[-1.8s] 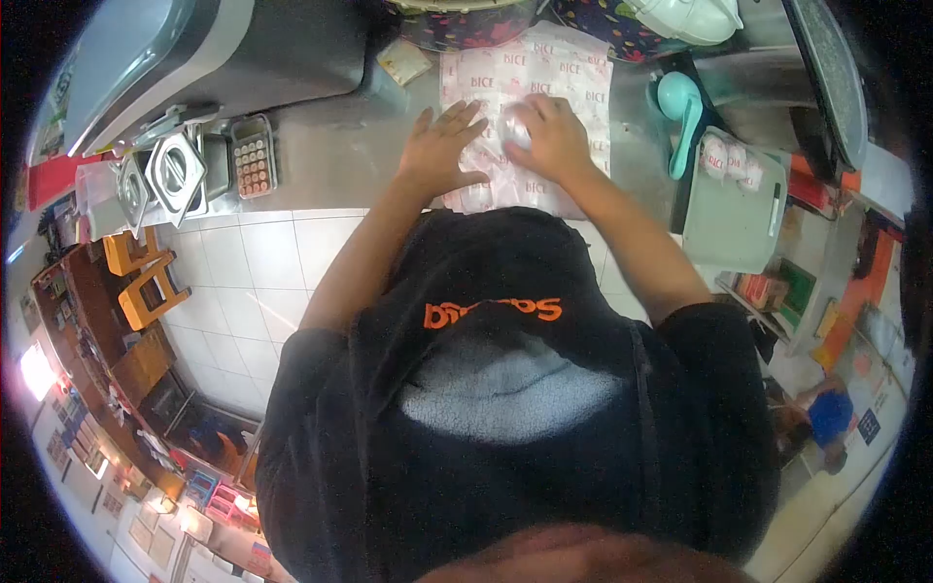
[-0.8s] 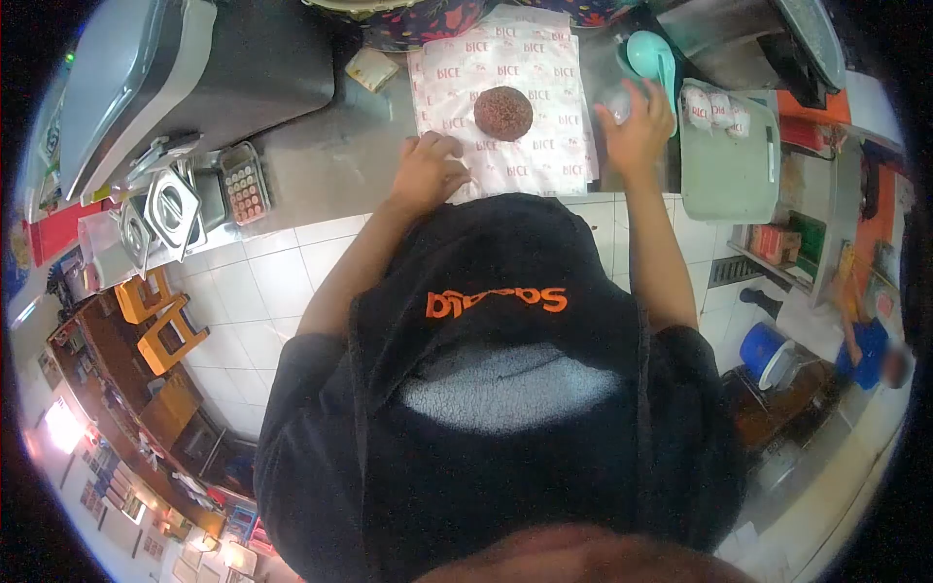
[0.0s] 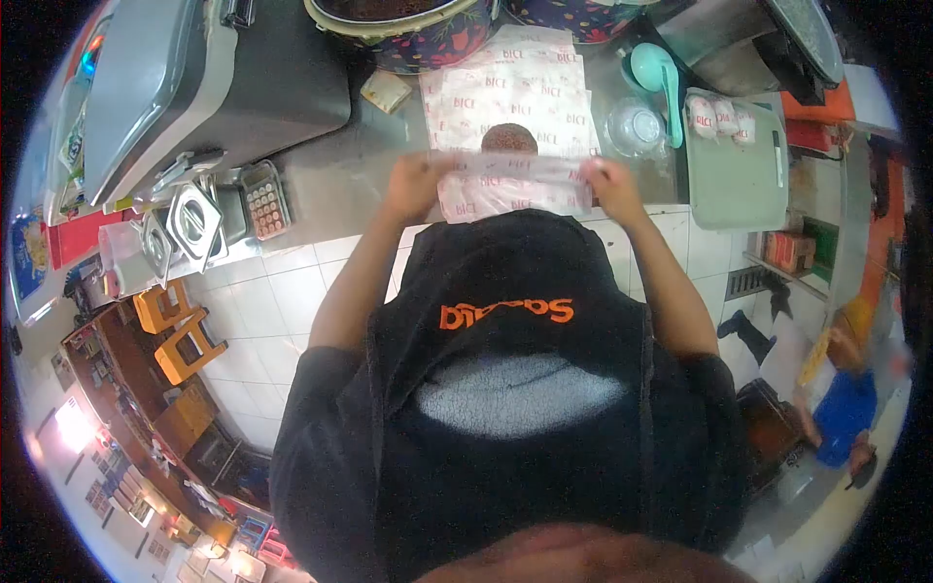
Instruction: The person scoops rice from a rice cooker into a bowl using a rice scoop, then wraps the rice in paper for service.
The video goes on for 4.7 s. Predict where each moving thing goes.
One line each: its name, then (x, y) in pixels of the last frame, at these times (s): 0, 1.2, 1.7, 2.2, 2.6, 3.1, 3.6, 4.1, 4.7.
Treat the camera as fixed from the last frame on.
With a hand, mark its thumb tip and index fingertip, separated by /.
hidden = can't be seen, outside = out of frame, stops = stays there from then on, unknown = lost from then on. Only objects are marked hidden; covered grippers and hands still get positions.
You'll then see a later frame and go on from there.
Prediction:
printed rice wrapping paper: (510, 153) (510, 144) (512, 142) (511, 146) (508, 139) (679, 210) (742, 144) (752, 130) (764, 130)
dark inner pot with red rice: (391, 6) (391, 6) (391, 6) (391, 6) (391, 6) (391, 6) (391, 6) (391, 6) outside
left hand: (455, 169)/(457, 166) (480, 161)/(488, 149) (489, 149)/(483, 136) (488, 158)/(483, 153) (505, 160)/(517, 128) (725, 250)/(757, 223) (719, 171)/(745, 137) (512, 80)/(486, 55) (358, 33)/(332, 30)
right hand: (579, 174)/(581, 179) (545, 168)/(543, 159) (546, 153)/(543, 145) (548, 148)/(545, 144) (547, 137)/(539, 121) (715, 189)/(688, 160) (763, 152)/(754, 141) (759, 137)/(764, 133) outside

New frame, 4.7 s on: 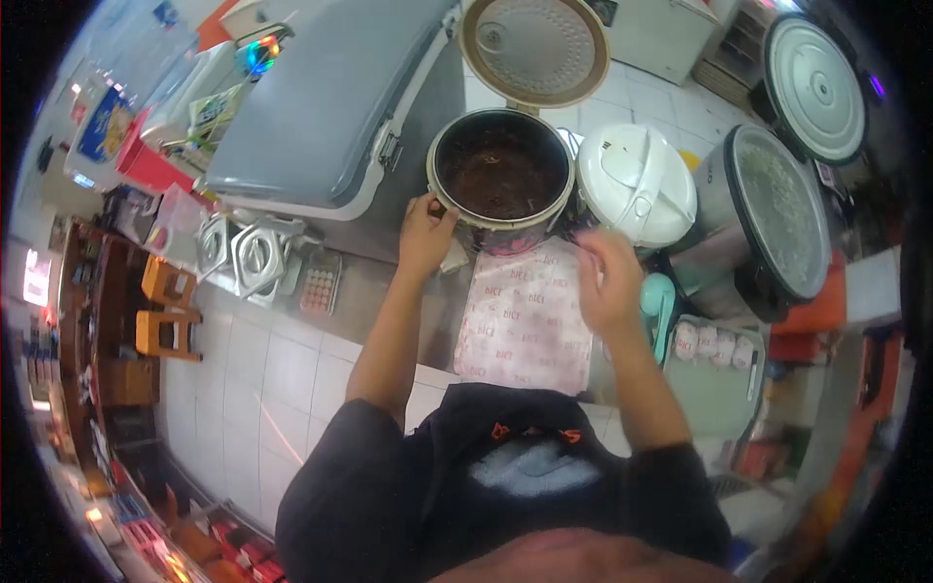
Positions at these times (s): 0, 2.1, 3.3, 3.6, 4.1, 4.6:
dark inner pot with red rice: (501, 168) hidden (580, 352) (572, 346) (567, 350) (701, 429)
hinged white rice cooker lid: (535, 48) hidden hidden hidden (515, 174) (515, 174)

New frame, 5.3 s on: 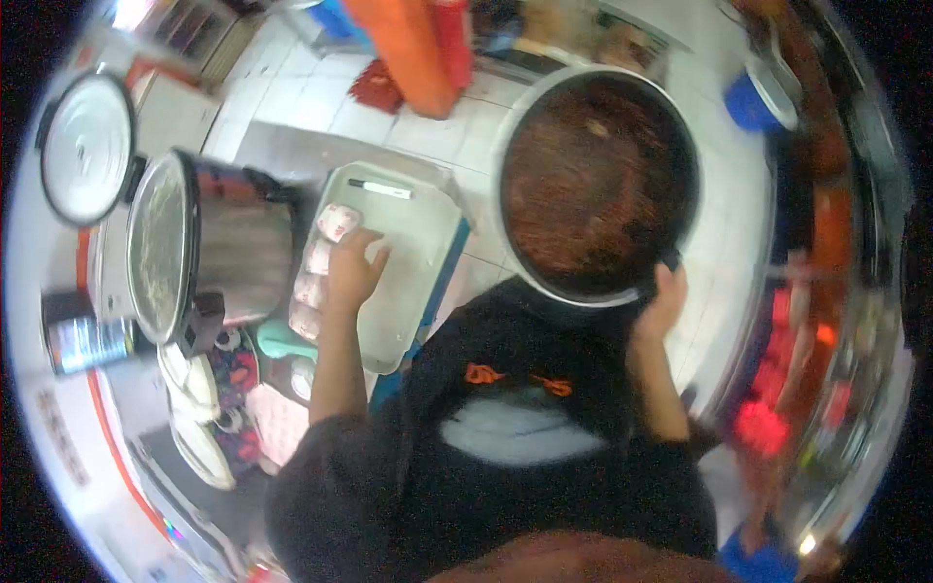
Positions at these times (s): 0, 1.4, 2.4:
dark inner pot with red rice: (598, 187) (289, 47) (177, 61)
left hand: (384, 249)/(376, 240) (334, 149)/(335, 152) (224, 121)/(228, 126)
right hand: (658, 261)/(653, 243) (303, 17)/(317, 12) (178, 52)/(182, 54)

